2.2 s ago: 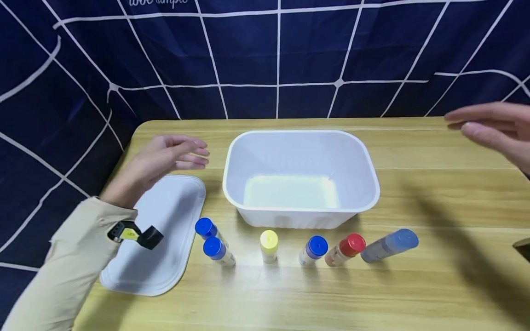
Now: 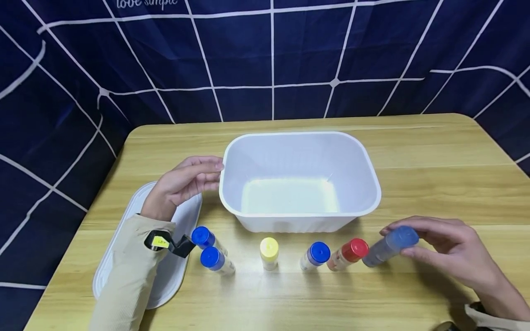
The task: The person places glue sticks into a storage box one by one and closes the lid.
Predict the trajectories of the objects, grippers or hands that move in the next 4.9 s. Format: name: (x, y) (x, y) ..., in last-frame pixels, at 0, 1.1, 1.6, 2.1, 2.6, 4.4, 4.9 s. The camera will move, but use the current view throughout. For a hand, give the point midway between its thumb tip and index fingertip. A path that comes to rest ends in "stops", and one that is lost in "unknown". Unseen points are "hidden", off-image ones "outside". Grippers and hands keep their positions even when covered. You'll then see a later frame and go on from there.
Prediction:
translucent blue glue stick: (389, 247) (396, 235) (400, 219) (405, 202) (416, 199) (412, 156) (391, 152)
right hand: (407, 239) (419, 233) (425, 213) (431, 191) (443, 183) (443, 131) (419, 125)

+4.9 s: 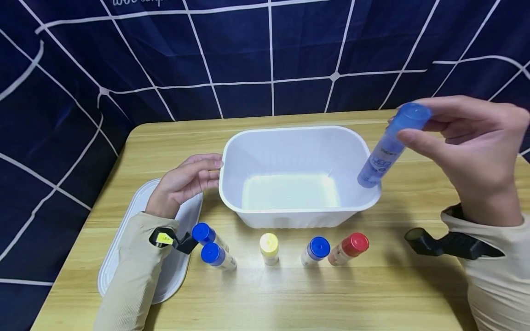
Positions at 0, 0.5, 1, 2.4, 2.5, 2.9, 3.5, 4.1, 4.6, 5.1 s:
translucent blue glue stick: (391, 147) (369, 151) (361, 152) (342, 160) (341, 160) (336, 159) (328, 162) (326, 162) (327, 160) (331, 160)
right hand: (419, 119) (391, 131) (380, 133) (358, 144) (357, 144) (351, 148) (341, 149) (337, 152) (338, 147) (346, 141)

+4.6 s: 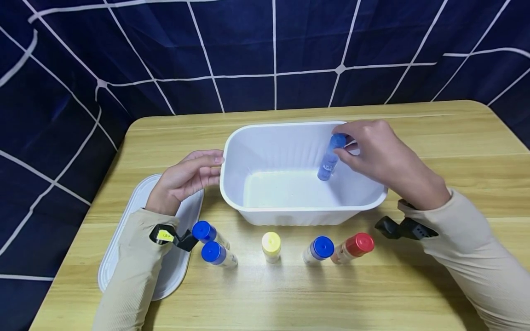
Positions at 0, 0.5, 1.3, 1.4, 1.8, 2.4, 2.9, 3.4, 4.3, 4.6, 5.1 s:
glue stick with red cap: (352, 249) (352, 249) (352, 249) (352, 249) (352, 249) (352, 249) (352, 249) (360, 247) (393, 192) (399, 187) (399, 174)
right hand: (343, 144) (352, 138) (414, 187) (418, 203) (398, 236) (364, 252) (378, 246) (379, 239) (426, 163) (442, 159) (435, 143)

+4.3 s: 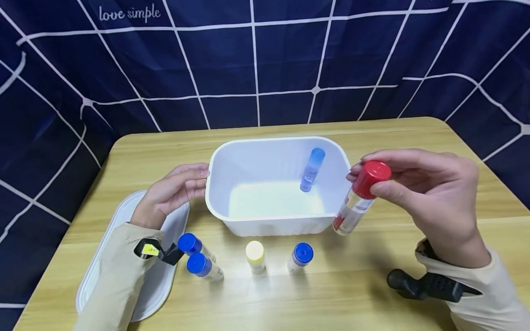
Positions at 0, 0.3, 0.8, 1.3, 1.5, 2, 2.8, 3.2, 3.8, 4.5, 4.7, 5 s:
glue stick with red cap: (360, 198) (364, 193) (363, 182) (360, 179) (360, 179) (347, 178) (330, 186) (324, 191) (318, 195) (316, 197) stops
right hand: (381, 172) (393, 168) (388, 155) (381, 151) (388, 151) (373, 152) (348, 168) (336, 179) (325, 187) (323, 189) (323, 191) (321, 194)

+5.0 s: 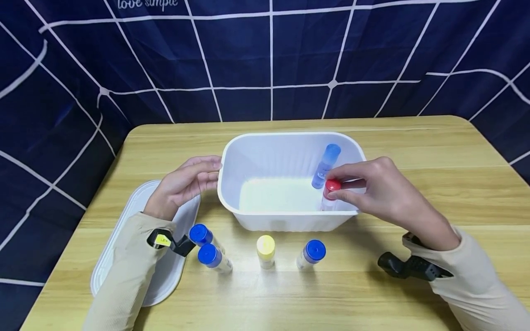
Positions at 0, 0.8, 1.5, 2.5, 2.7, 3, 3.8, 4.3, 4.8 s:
white glue stick with blue cap: (311, 256) (311, 256) (311, 256) (311, 256) (311, 256) (311, 256) (314, 254) (316, 250) (322, 239)
right hand: (335, 192) (344, 193) (363, 174) unknown

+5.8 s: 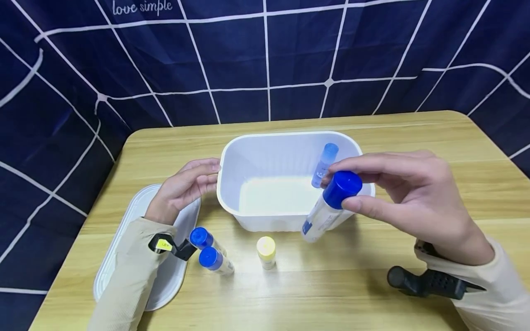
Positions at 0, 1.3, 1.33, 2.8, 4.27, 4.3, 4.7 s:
white glue stick with blue cap: (329, 208) (318, 168) (318, 168) (308, 183) stops
right hand: (354, 188) (337, 149) (336, 150) (317, 174) (316, 172) stops

